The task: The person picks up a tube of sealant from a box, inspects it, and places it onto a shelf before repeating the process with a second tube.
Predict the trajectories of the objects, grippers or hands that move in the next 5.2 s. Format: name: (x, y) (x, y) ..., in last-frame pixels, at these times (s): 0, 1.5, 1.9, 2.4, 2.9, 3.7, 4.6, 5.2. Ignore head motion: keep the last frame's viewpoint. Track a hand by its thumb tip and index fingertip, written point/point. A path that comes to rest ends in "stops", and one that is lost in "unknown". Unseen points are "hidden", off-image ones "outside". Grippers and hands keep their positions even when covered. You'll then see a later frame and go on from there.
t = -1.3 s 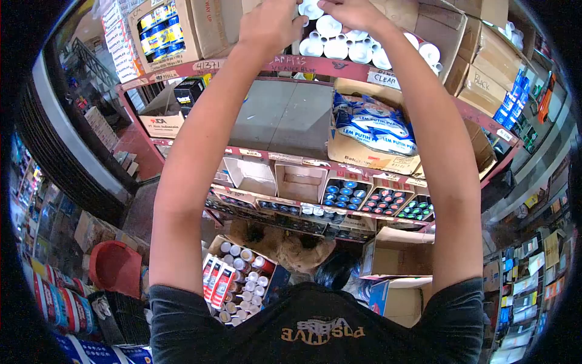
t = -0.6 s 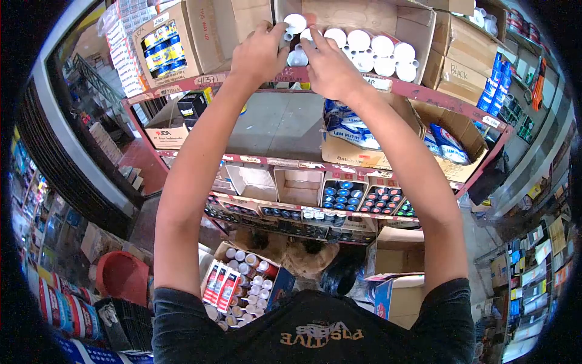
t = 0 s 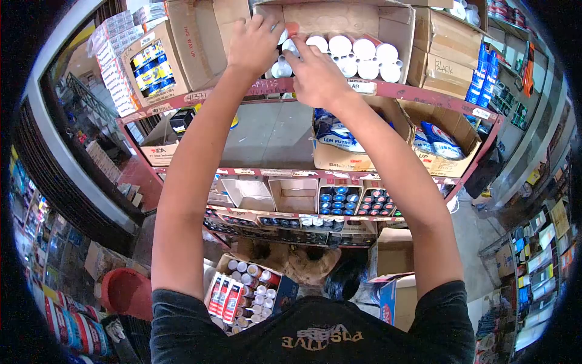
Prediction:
red and white sealant tube: (232, 302) (232, 302) (232, 302) (232, 302) (232, 302) (230, 300) (239, 290) (273, 259)
left hand: (272, 47)/(287, 23) (270, 43)/(273, 35) (262, 111)/(261, 82) (240, 264)/(240, 262) (249, 310)/(250, 310) (228, 314)/(228, 317) (214, 297)/(220, 298) (242, 261)/(242, 257)
right hand: (300, 79)/(290, 52) (296, 85)/(290, 54) (285, 100)/(283, 73) (262, 228)/(257, 223) (267, 283)/(264, 280) (243, 292)/(237, 278) (261, 277)/(263, 274) (297, 265)/(299, 254)

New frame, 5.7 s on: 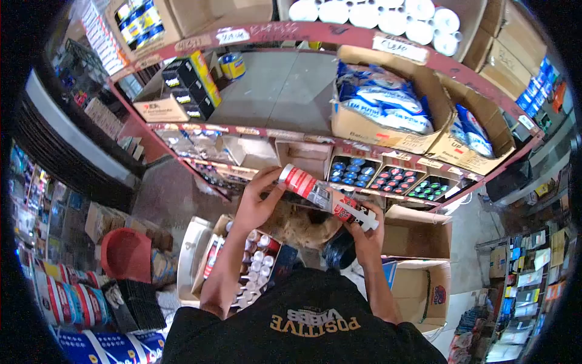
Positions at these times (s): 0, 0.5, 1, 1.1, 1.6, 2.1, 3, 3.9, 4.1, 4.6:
red and white sealant tube: (327, 197) (426, 128) outside outside outside outside outside outside outside outside
left hand: (283, 185)/(285, 170) (305, 73)/(308, 50) outside outside outside outside outside outside outside outside
right hand: (351, 223)/(363, 205) (442, 183)/(476, 164) (468, 54)/(487, 16) (461, 31)/outside outside outside outside outside outside outside

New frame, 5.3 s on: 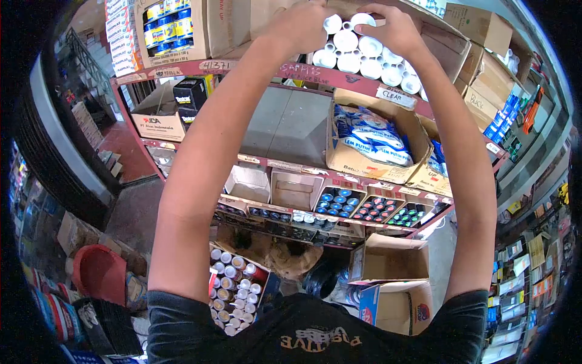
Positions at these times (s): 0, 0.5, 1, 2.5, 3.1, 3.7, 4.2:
left hand: (323, 27)/(335, 15) (317, 28)/(335, 13) (317, 28)/(334, 12) (325, 26)/(331, 18) (312, 50)/(334, 25) (233, 219)/(225, 195) (234, 320)/(228, 311)
right hand: (361, 28)/(364, 12) (357, 25)/(363, 9) (367, 24)/(348, 10) (360, 25)/(354, 7) (364, 28)/(353, 4) (363, 34)/(361, 9) (284, 120)/(287, 110)

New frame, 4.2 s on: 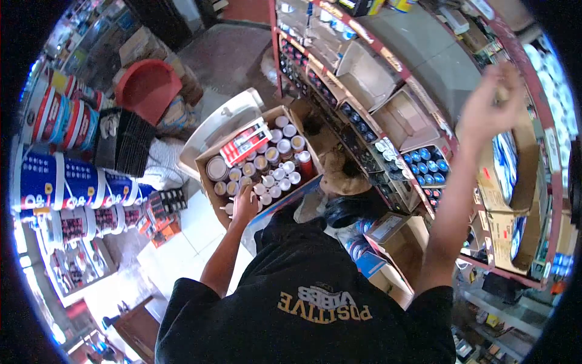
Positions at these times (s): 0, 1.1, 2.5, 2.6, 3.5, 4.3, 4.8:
red and white sealant tube: (248, 147) (248, 147) (290, 151) (301, 152) (441, 201) hidden hidden
left hand: (254, 196)/(255, 183) (234, 165)/(226, 165) (264, 147)/(253, 136) (276, 142)/(265, 127) (435, 149)/(431, 156) unknown
right hand: (489, 64)/(498, 59) (264, 150)/(270, 134) (329, 159)/(322, 152) (341, 163)/(336, 152) (448, 243)/(458, 220) unknown

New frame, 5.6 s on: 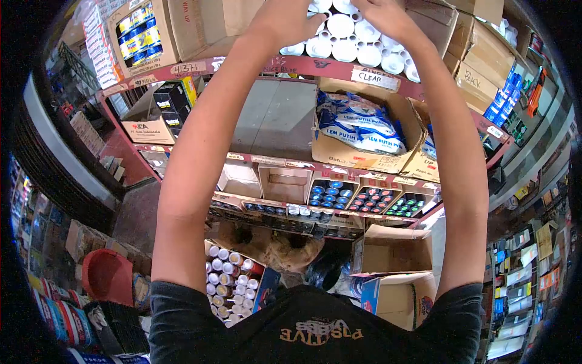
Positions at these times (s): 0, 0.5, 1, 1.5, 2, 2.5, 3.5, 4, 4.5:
right hand: outside outside outside outside/(365, 1) (353, 8)/(360, 2) (354, 2)/outside (353, 2)/outside (355, 5)/outside (354, 10)/outside

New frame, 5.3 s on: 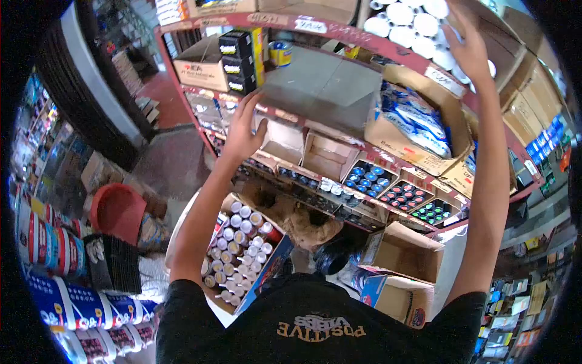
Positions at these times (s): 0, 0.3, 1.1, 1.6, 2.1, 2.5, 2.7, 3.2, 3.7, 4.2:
red and white sealant tube: (219, 227) (219, 227) (219, 227) (212, 234) (220, 236) (236, 232) (241, 228) (272, 226) (325, 229) (368, 236)
left hand: (264, 120)/(261, 94) (219, 200)/(211, 187) (206, 257)/(197, 254) (203, 251)/(200, 250) (208, 251)/(208, 250) (218, 241)/(217, 232) (220, 235)/(220, 226) (258, 232)/(256, 222) (328, 236)/(330, 223) (371, 247)/(379, 236)
right hand: (445, 24)/(448, 4) (389, 83)/(388, 70) (243, 234)/(243, 230) (217, 223)/(216, 213) (231, 211)/(233, 212) (254, 214)/(248, 221) (260, 217)/(253, 221) (293, 217)/(284, 217) (341, 225)/(331, 223) (378, 222)/(367, 217)

